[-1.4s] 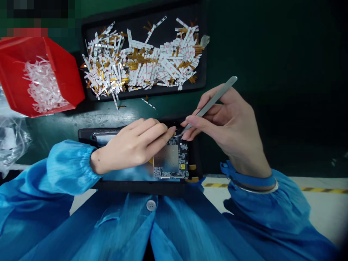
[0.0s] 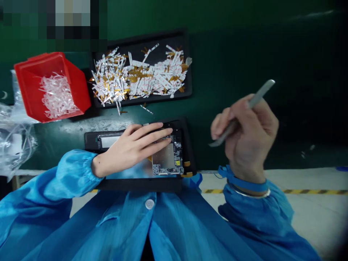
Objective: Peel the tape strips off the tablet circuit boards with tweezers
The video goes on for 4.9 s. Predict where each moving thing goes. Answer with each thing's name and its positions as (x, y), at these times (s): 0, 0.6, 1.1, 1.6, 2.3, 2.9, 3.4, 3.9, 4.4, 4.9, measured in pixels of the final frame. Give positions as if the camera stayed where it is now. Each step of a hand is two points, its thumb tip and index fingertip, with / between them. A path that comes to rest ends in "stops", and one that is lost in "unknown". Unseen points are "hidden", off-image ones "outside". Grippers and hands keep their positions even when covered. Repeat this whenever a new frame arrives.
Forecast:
metal tweezers: (243, 113) (209, 182) (206, 181) (205, 185) (184, 195) (175, 184) (199, 183) (200, 179) (222, 164) (316, 139)
open tablet on black foam pad: (140, 156) (139, 155) (137, 158) (139, 153) (139, 155) (139, 156) (137, 155) (140, 155) (141, 154) (171, 100)
left hand: (153, 145)/(169, 139) (161, 134)/(165, 127) (163, 133)/(175, 130) (179, 178)/(179, 166) (165, 166)/(164, 166) (163, 178)/(176, 175) (166, 179)/(168, 178) (163, 177)/(167, 177) (118, 159)/(117, 132) (185, 5)/(172, 45)
right hand: (232, 102)/(233, 119) (188, 178)/(189, 179) (188, 178)/(188, 175) (187, 179)/(187, 180) (180, 181)/(176, 181) (178, 182)/(173, 179) (177, 180)/(193, 184) (178, 180)/(191, 181) (207, 164)/(209, 166) (302, 136)/(273, 139)

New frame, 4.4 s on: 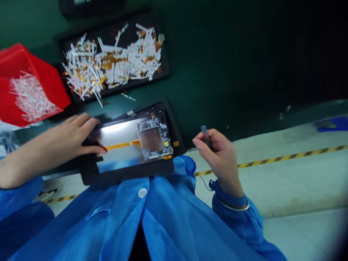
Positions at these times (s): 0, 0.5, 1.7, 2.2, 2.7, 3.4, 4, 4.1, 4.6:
metal tweezers: (206, 138) (280, 95) (154, 90) (157, 108) (152, 113) (152, 117) (153, 103) (153, 101) (153, 86)
open tablet on black foam pad: (130, 144) (148, 84) outside outside outside outside hidden hidden hidden
white and amber flex strip: hidden hidden hidden hidden (129, 117) (146, 120) (136, 118) (135, 117) (143, 118)
left hand: (106, 151)/(102, 127) outside/(132, 23) (119, 99)/(124, 98) (111, 103)/(121, 102) (121, 115)/(124, 115) (62, 107)/(58, 101) (126, 126)/(133, 121) (126, 125)/(133, 121) (136, 125)/(143, 113)
right hand: (193, 140)/(195, 143) (266, 93)/(247, 104) (144, 93)/(143, 101) (138, 105)/(132, 103) (125, 133)/(125, 124) (148, 112)/(141, 118) (144, 115)/(141, 119) (145, 117)/(139, 119) (142, 98)/(153, 95)

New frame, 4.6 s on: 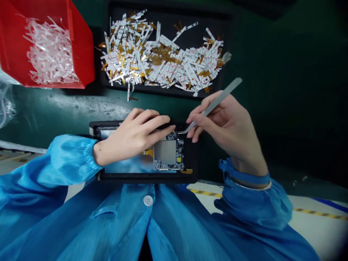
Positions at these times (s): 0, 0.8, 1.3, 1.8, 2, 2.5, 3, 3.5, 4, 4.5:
metal tweezers: (211, 107) (210, 106) (210, 108) (214, 170) (197, 175) (199, 189) (189, 190) (182, 194) (178, 191) (177, 188)
left hand: (160, 134)/(174, 125) (168, 129)/(171, 126) (160, 142)/(175, 134) (159, 146)/(178, 139) (158, 146)/(177, 142) (167, 133)/(172, 129) (175, 154)/(177, 148) (172, 163)/(174, 167) (164, 166)/(169, 166) (164, 165)/(170, 165)
right hand: (190, 114)/(200, 114) (184, 119)/(204, 109) (181, 124)/(202, 113) (207, 166)/(198, 165) (187, 176)/(193, 168) (187, 179)/(185, 182) (182, 182)/(177, 182) (181, 182)/(177, 181) (180, 183)/(176, 178) (180, 181)/(176, 177)

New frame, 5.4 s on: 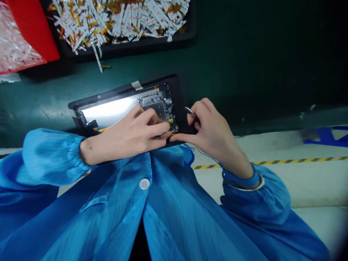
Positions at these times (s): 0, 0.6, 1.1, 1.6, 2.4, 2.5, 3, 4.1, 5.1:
metal tweezers: (192, 116) outside hidden hidden outside outside outside (164, 9) (150, 83)
open tablet in black tray: (128, 117) (129, 126) hidden hidden hidden hidden hidden hidden hidden
open tablet on black foam pad: hidden outside hidden outside (122, 129) (120, 129) (123, 129) stops
white and amber flex strip: hidden hidden hidden hidden hidden hidden hidden (111, 41) (135, 90)
left hand: (159, 139)/(167, 136) (105, 124)/(87, 103) unknown
right hand: (167, 135)/(189, 123) outside unknown

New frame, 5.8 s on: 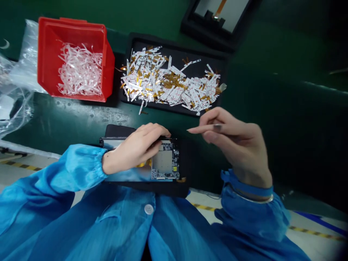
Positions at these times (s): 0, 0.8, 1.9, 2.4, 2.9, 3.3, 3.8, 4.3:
metal tweezers: (212, 128) (195, 126) (198, 126) (240, 164) (196, 200) (194, 198) (182, 206) (179, 204)
left hand: (159, 142)/(168, 140) (159, 156)/(170, 148) (157, 157)/(169, 145) (155, 154)/(171, 147) (160, 143)/(165, 139) (167, 140)/(165, 136) (174, 173)/(174, 171) (163, 166)/(165, 169)
right hand: (196, 132)/(185, 130) (183, 128)/(195, 123) (181, 131)/(195, 126) (229, 157)/(219, 173) (184, 194)/(180, 181) (182, 186)/(181, 185) (178, 193)/(180, 188) (182, 195)/(176, 184)

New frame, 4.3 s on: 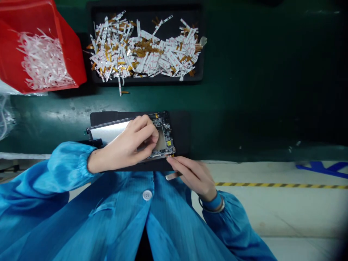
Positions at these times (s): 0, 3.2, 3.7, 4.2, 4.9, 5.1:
open tablet on black foam pad: (133, 141) hidden outside stops
open tablet in black tray: hidden hidden hidden (138, 40) (130, 150) (128, 151)

